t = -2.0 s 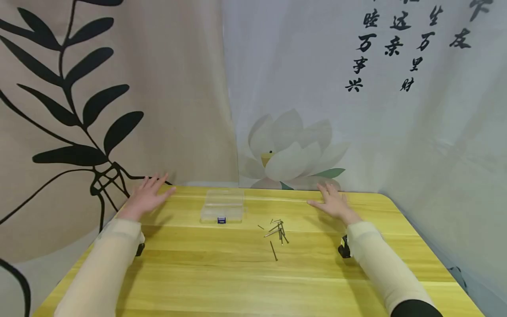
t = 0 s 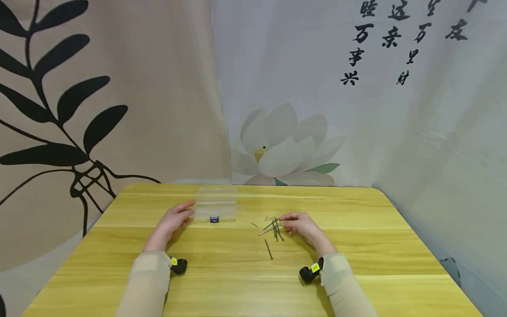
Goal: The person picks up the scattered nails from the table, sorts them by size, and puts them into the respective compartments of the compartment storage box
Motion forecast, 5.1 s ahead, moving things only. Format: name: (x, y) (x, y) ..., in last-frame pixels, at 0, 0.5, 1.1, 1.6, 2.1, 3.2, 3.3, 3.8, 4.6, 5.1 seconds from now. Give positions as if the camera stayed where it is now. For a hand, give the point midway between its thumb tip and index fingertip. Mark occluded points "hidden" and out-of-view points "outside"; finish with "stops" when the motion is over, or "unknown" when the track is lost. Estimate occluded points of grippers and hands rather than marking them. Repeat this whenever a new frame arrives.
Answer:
long metal nail: hidden hidden hidden hidden (266, 232) (270, 224) (270, 225) (273, 210) (268, 201) (252, 186)
right hand: (275, 221) (275, 221) (275, 221) (272, 223) (268, 227) (271, 224) (272, 222) (276, 211) (271, 201) (255, 187)

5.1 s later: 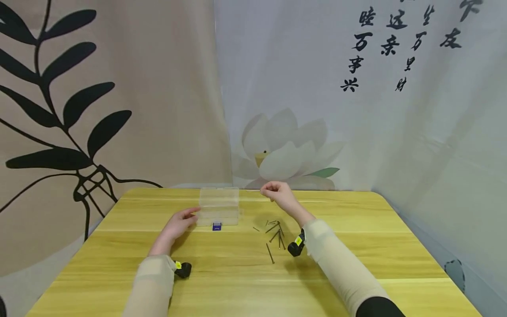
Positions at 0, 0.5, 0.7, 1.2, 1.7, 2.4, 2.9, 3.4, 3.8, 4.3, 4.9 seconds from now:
long metal nail: (253, 190) (244, 191) (243, 190) (235, 198) (230, 201) (225, 208) (227, 214) stops
right hand: (257, 191) (247, 192) (245, 193) (236, 199) (232, 199) (228, 206) (229, 208) (242, 201) (261, 210) (275, 220) (274, 224)

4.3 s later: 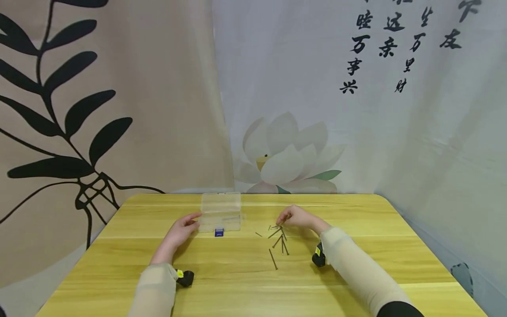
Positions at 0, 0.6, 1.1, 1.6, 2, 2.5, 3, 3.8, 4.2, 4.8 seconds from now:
long metal nail: hidden hidden (279, 236) (282, 233) (282, 219) (276, 211) (273, 202) (260, 201) (248, 202) (234, 202)
right hand: (276, 224) (276, 228) (276, 228) (281, 227) (281, 214) (277, 207) (274, 199) (261, 198) (249, 199) (235, 199)

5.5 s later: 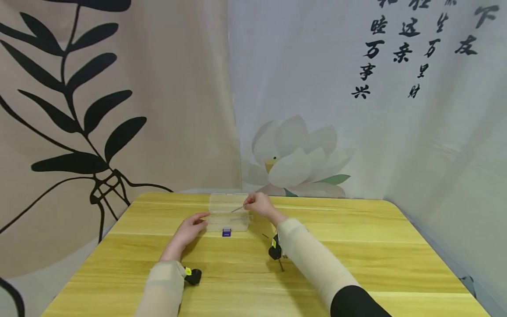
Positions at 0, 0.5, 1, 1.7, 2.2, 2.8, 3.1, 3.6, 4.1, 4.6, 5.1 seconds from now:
long metal nail: (238, 209) (239, 213) (238, 220) stops
right hand: (239, 206) (240, 210) (239, 212) (266, 219) (283, 225) (286, 228) (286, 229) (285, 231) (287, 233) (288, 231) (289, 227)

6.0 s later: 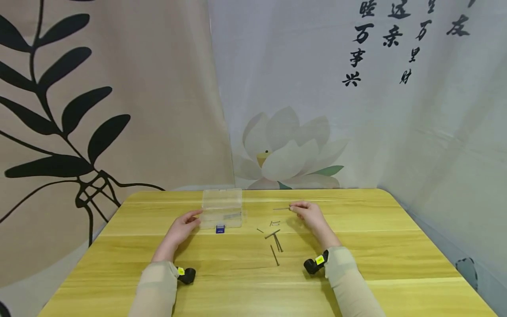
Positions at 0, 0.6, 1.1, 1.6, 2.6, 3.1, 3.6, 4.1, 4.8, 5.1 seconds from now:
long metal nail: (281, 209) (280, 210) (259, 200) (243, 197) (225, 209) (223, 214) (226, 217) stops
right hand: (286, 206) (284, 208) (262, 197) (245, 192) (226, 204) (223, 208) (226, 205) (251, 209) (271, 235) (271, 235)

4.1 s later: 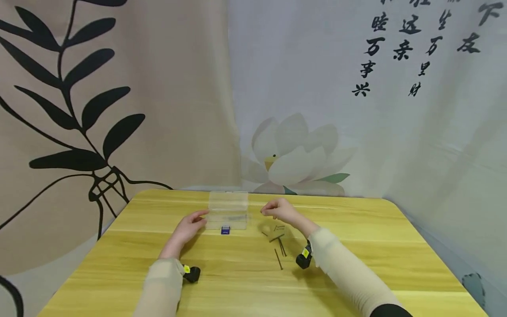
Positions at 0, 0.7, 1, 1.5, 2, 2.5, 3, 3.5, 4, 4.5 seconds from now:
long metal nail: (283, 247) (283, 247) (284, 246) (280, 247) (278, 244) (279, 241) (280, 239) (280, 238) (281, 235) (281, 211)
right hand: (257, 212) (275, 238) (275, 239) (278, 239) (280, 240) (283, 237) (284, 234) (282, 235) (282, 232) (283, 210)

